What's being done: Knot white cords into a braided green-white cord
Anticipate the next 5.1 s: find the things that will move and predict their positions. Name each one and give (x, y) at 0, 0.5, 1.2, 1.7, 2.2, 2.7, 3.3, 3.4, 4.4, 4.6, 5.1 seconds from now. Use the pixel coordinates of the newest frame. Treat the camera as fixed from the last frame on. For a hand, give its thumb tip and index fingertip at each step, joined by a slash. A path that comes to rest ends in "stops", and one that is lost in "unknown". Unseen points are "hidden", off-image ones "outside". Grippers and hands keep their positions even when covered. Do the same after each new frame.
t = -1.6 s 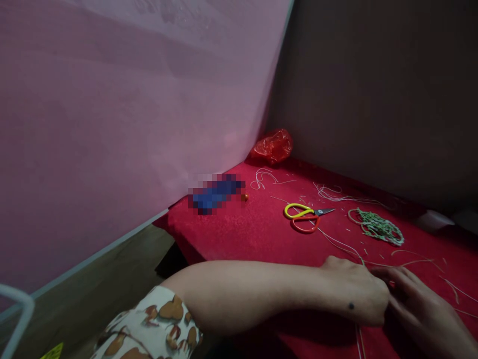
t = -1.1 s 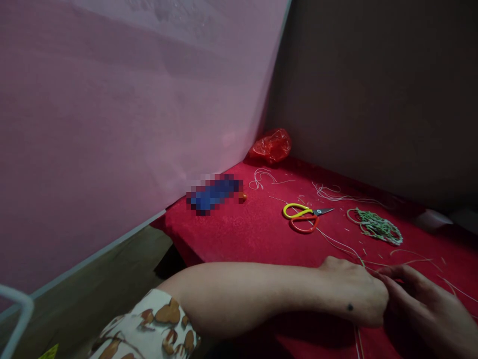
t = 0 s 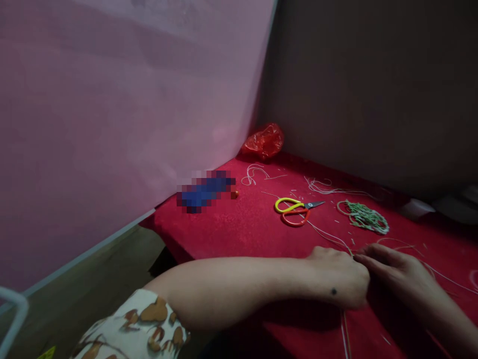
left hand: (358, 298)/(357, 280) (344, 278)/(341, 276) (344, 285)/(348, 284) (344, 291)/(347, 281) (183, 189)/(190, 190) (193, 194)/(198, 195) (175, 195)/(177, 191) (176, 195)/(179, 192) (189, 196)/(192, 192) (190, 194)/(190, 188) (187, 192)/(192, 187)
right hand: (355, 255)/(353, 260) (353, 253)/(352, 257) (354, 258)/(350, 260) (357, 260)/(351, 255) (370, 256)/(358, 250) stops

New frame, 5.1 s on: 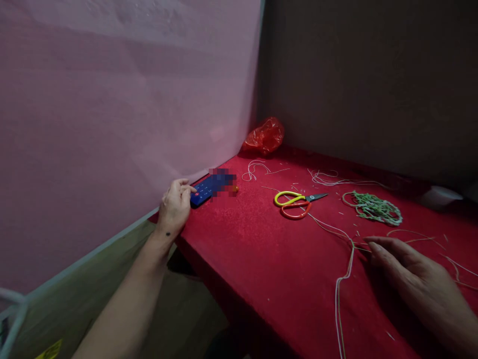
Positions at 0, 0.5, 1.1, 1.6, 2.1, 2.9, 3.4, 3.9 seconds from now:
white cords with a knotted section: (353, 245) (353, 245) (352, 244) (353, 243) (361, 254) (359, 247) (359, 246) (366, 250)
left hand: (189, 189)/(193, 185) (186, 188)/(190, 181) (232, 210)/(235, 206) (342, 249)/(344, 258) (373, 266)/(376, 282) (362, 257)/(371, 266) (369, 260)/(367, 271) (374, 269)/(382, 261)
right hand: (371, 248)/(364, 244) (372, 248)/(365, 244) (371, 248)/(363, 242) (368, 246)/(363, 238) (369, 249)/(363, 244) (365, 251)/(359, 254) (367, 248)/(364, 253) (371, 248)/(363, 251)

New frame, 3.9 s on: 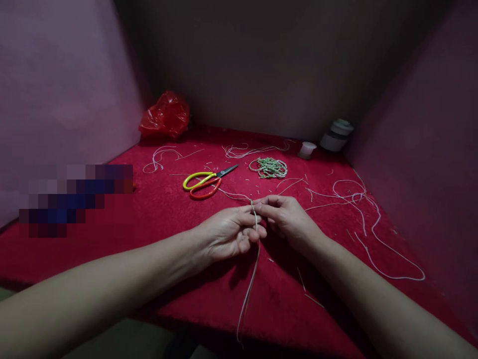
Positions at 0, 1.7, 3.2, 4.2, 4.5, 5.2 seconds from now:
left hand: (260, 222)/(265, 213) (246, 202)/(246, 204) (261, 243)/(237, 236) (245, 234)/(243, 239) (245, 236)/(240, 241) (247, 212)/(243, 214)
right hand: (255, 207)/(253, 211) (265, 210)/(254, 204) (264, 197)/(268, 202) (355, 162)/(365, 164) (376, 153)/(369, 156) (259, 207)/(259, 211)

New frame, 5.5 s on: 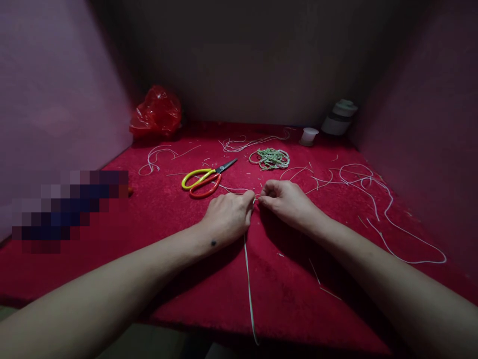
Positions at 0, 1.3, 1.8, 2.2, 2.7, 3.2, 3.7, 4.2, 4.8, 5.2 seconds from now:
white cords with a knotted section: (254, 199) (254, 198) (253, 198) (254, 201) (258, 209) (255, 202) (259, 201) (257, 201) stops
left hand: (251, 204)/(248, 206) (250, 206)/(248, 214) (255, 206)/(251, 213) (251, 214)/(261, 213) (266, 220)/(273, 211) (227, 212)/(225, 217) (192, 173)/(184, 184) unknown
right hand: (263, 198)/(264, 202) (266, 200)/(261, 201) (264, 204)/(261, 209) (263, 201)/(265, 210) (255, 202)/(253, 204) (266, 199)/(270, 205) (265, 201)/(273, 206) (265, 198)/(269, 203) (266, 196)/(266, 198) (267, 199)/(258, 193)

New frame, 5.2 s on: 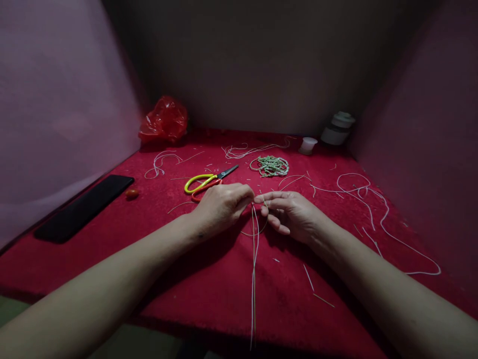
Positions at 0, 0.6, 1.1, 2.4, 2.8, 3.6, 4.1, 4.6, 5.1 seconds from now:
left hand: (251, 199)/(250, 202) (257, 203)/(254, 208) (255, 203)/(254, 207) (251, 222)/(244, 231) (251, 223)/(243, 231) (249, 209)/(246, 215) stops
right hand: (265, 205)/(256, 200) (259, 208)/(261, 205) (257, 207)/(259, 211) (331, 165)/(343, 161) (412, 129)/(389, 137) (258, 210)/(258, 214) (264, 207)/(261, 211) (259, 204)/(259, 209) (260, 207)/(256, 207)

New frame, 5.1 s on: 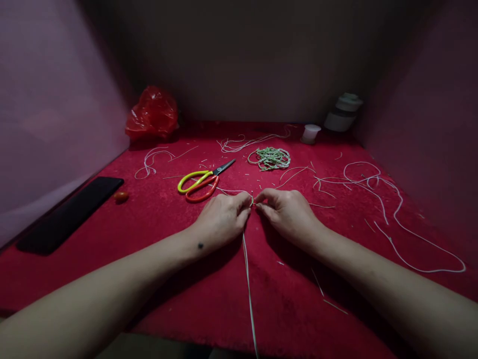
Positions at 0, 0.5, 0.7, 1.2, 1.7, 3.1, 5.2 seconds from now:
right hand: (261, 204)/(256, 204) (259, 208)/(254, 211) (260, 207)/(254, 212) (262, 205)/(255, 208) (263, 204)/(257, 208) (262, 206)/(258, 210) (261, 216)/(269, 224)

